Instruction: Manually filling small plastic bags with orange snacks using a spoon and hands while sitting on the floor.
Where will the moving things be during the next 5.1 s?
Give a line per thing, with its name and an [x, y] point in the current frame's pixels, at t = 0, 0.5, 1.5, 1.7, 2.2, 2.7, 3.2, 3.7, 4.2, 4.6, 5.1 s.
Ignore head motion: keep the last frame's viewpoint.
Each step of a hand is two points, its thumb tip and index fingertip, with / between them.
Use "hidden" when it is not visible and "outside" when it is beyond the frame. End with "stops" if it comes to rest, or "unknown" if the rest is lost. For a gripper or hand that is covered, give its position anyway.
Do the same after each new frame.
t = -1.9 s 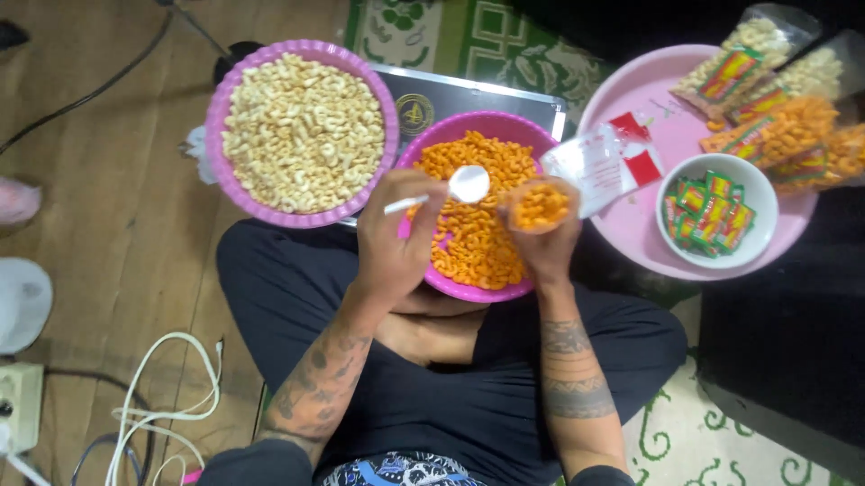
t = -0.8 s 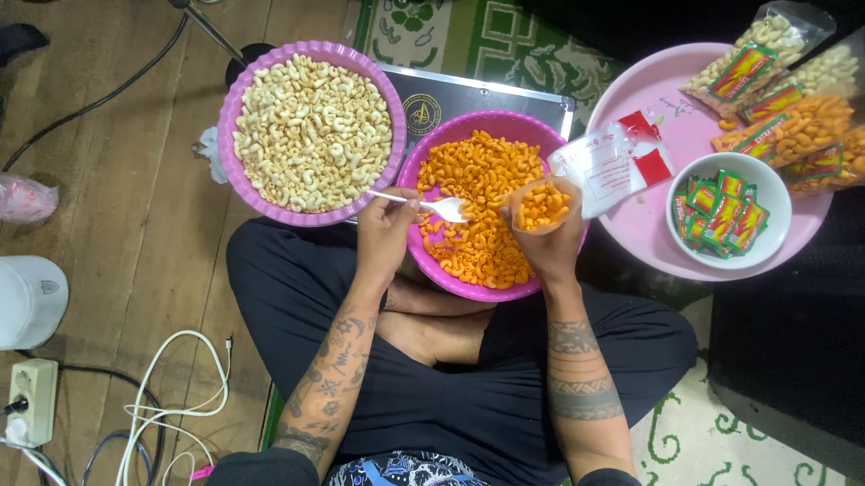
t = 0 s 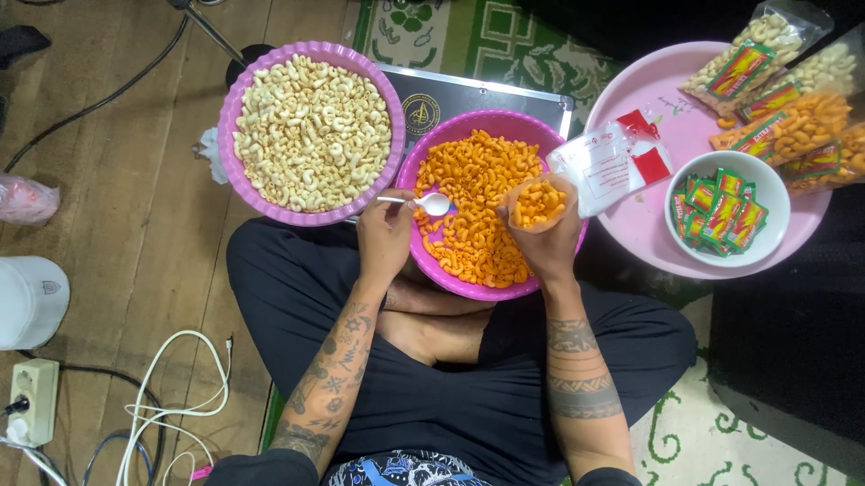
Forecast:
white plastic spoon: [419, 203] [429, 199] [531, 209] [538, 223] [520, 218] [507, 218] [491, 222] [508, 231] [502, 232] [403, 191] [420, 199]
small clear bag of orange snacks: [538, 204] [539, 203] [544, 206] [543, 210] [538, 214] [527, 219] [520, 220] [509, 225] [502, 222] [536, 209] [524, 210]
left hand: [412, 206]/[415, 199] [424, 204]/[429, 198] [527, 215]/[550, 213] [535, 222]/[558, 224] [513, 223]/[540, 222] [496, 220]/[524, 225] [479, 229]/[507, 229] [499, 231]/[521, 230] [496, 235]/[510, 236] [398, 192]/[397, 187] [416, 201]/[413, 196]
right hand: [493, 209]/[542, 178] [494, 207]/[542, 179] [502, 213]/[541, 179] [506, 214]/[534, 185] [502, 220]/[534, 188] [491, 226]/[525, 189] [485, 231]/[519, 188] [479, 234]/[502, 197] [477, 232]/[498, 196] [495, 209]/[537, 175] [481, 213]/[523, 175]

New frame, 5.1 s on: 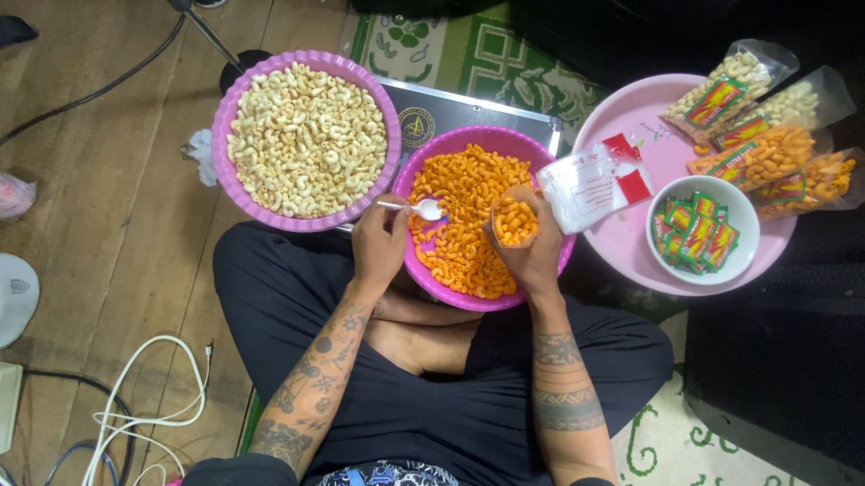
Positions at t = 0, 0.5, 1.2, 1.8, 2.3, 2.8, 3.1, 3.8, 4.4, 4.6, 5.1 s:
white plastic spoon: [414, 208] [419, 211] [408, 205] [497, 233] [495, 252] [485, 248] [486, 249] [416, 203] [424, 207] [420, 208] [435, 213]
small clear bag of orange snacks: [515, 221] [516, 221] [516, 220] [513, 222] [501, 235] [506, 223] [497, 229] [517, 219] stops
left hand: [410, 209]/[407, 204] [417, 216]/[413, 210] [396, 203]/[392, 198] [488, 231]/[500, 232] [485, 240]/[513, 249] [472, 247]/[500, 256] [475, 251]/[506, 256] [413, 204]/[416, 201] [420, 211]/[421, 206] [414, 212]/[414, 206] [431, 218]/[433, 213]
right hand: [473, 223]/[515, 188] [476, 222]/[519, 188] [476, 223]/[518, 190] [482, 231]/[509, 195] [470, 250]/[493, 207] [481, 239]/[502, 199] [470, 243]/[491, 206] [481, 230]/[514, 195] stops

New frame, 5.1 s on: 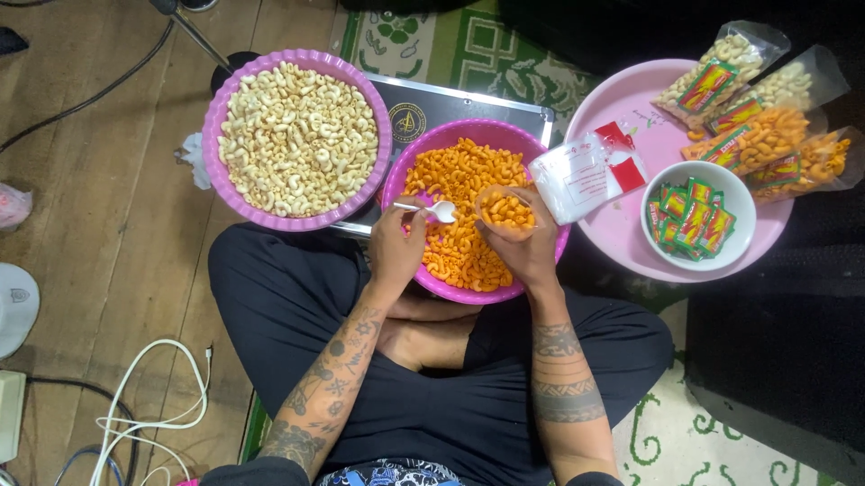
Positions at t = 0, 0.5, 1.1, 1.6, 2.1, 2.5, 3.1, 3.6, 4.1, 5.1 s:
white plastic spoon: [427, 209] [424, 206] [433, 206] [420, 206] [454, 198] [470, 225] [475, 236] [475, 244] [421, 233] [423, 201]
small clear bag of orange snacks: [507, 212] [508, 211] [510, 210] [512, 209] [508, 213] [504, 218] [499, 224] [496, 223] [521, 214] [535, 209]
left hand: [424, 215]/[425, 209] [411, 206]/[412, 199] [431, 211]/[435, 204] [409, 207]/[409, 199] [449, 204]/[455, 195] [462, 226]/[487, 234] [464, 239]/[495, 240] [471, 241]/[493, 247] [422, 233]/[425, 228] [413, 197]/[408, 193]
right hand: [472, 223]/[505, 188] [472, 222]/[505, 187] [474, 222]/[508, 187] [477, 222]/[510, 186] [476, 224]/[507, 190] [478, 234]/[499, 191] [466, 240]/[493, 198] [467, 237]/[493, 195] [484, 221]/[519, 184] [491, 215]/[528, 185]

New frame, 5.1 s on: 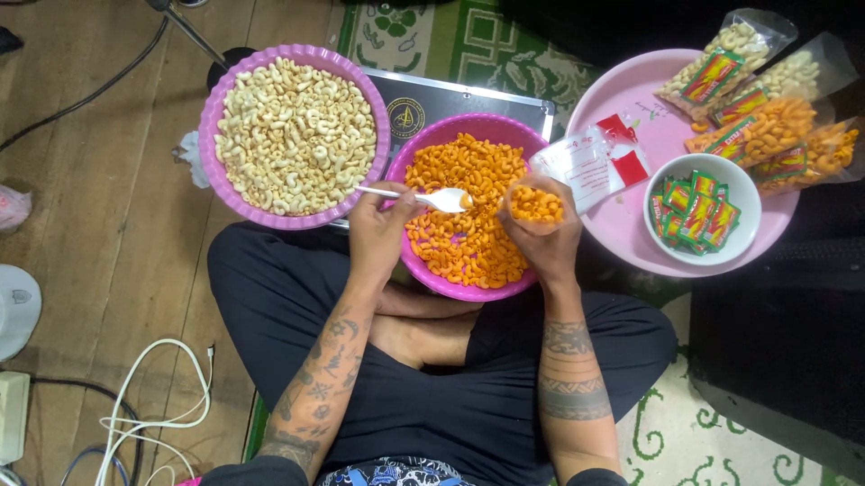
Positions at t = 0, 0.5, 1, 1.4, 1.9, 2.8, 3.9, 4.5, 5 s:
white plastic spoon: [422, 197] [487, 228] [483, 239] [476, 246] [480, 257] [471, 252] [417, 196] [409, 203] [412, 203]
small clear bag of orange snacks: [535, 205] [507, 213] [500, 218] [498, 222] [500, 226] [488, 229] [519, 220] stops
left hand: [410, 193]/[406, 189] [483, 229]/[501, 231] [478, 238]/[502, 242] [468, 247]/[497, 252] [475, 249]/[501, 258] [469, 250]/[488, 256] [417, 200]/[425, 194] [406, 206]/[412, 204] [405, 207]/[412, 202]
right hand: [491, 211]/[527, 180] [471, 223]/[498, 185] [471, 226]/[495, 191] [469, 232]/[492, 195] [480, 243]/[493, 199] [456, 243]/[484, 202] [487, 225]/[519, 194] stops

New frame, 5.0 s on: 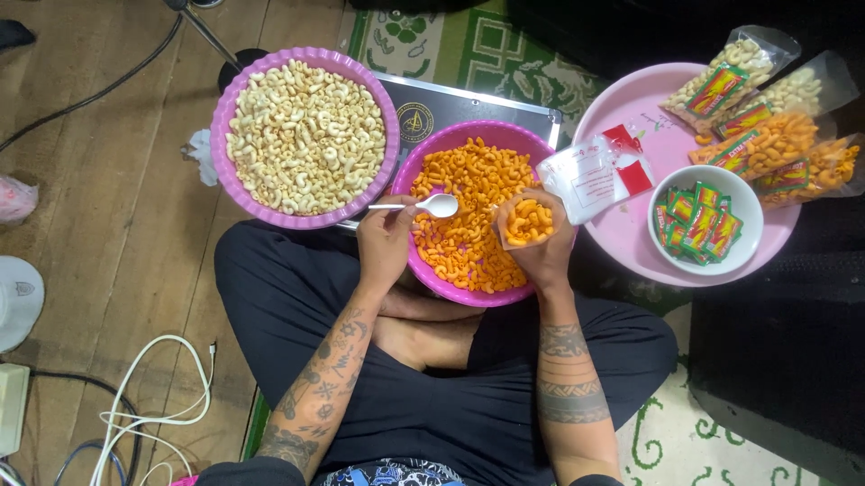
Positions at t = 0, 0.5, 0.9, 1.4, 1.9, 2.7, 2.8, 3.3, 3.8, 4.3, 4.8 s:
white plastic spoon: [419, 205] [424, 207] [442, 218] [447, 224] [455, 228] [436, 198] [447, 203] [475, 245] [468, 247] [414, 218] [420, 219]
small clear bag of orange snacks: [527, 221] [526, 222] [528, 221] [528, 220] [538, 217] [507, 220] [502, 224] [498, 226] [504, 223] [515, 218] [518, 217]
left hand: [413, 208]/[419, 204] [419, 211]/[425, 207] [436, 220]/[444, 213] [439, 229]/[447, 221] [447, 233]/[456, 224] [426, 200]/[429, 192] [443, 208]/[447, 201] [465, 239]/[493, 247] [459, 253]/[485, 258] [412, 222]/[416, 218] [417, 224]/[421, 219]
right hand: [492, 225]/[527, 196] [494, 225]/[527, 196] [495, 224]/[527, 195] [495, 228]/[527, 194] [496, 216]/[534, 191] [479, 225]/[506, 192] [474, 235]/[502, 198] [468, 243]/[493, 205] [472, 237]/[494, 202] [485, 227]/[511, 191] [483, 228]/[514, 191]

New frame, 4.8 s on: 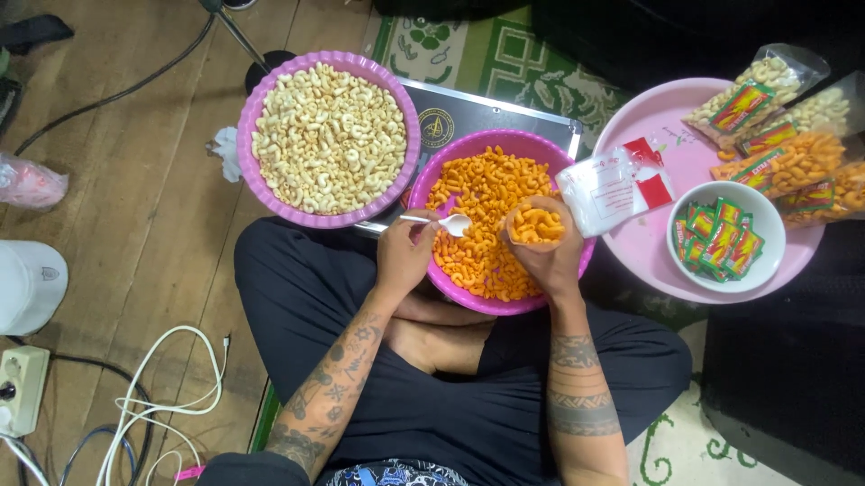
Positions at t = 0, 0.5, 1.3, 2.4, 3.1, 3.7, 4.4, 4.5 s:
white plastic spoon: [438, 223] [434, 220] [443, 226] [440, 225] [497, 206] [513, 246] [490, 236] [463, 218]
left hand: [435, 228]/[439, 223] [432, 225]/[436, 218] [439, 229]/[444, 222] [439, 229]/[445, 223] [491, 210]/[505, 202] [510, 241]/[538, 249] [485, 237]/[503, 244] [463, 221]/[472, 223]

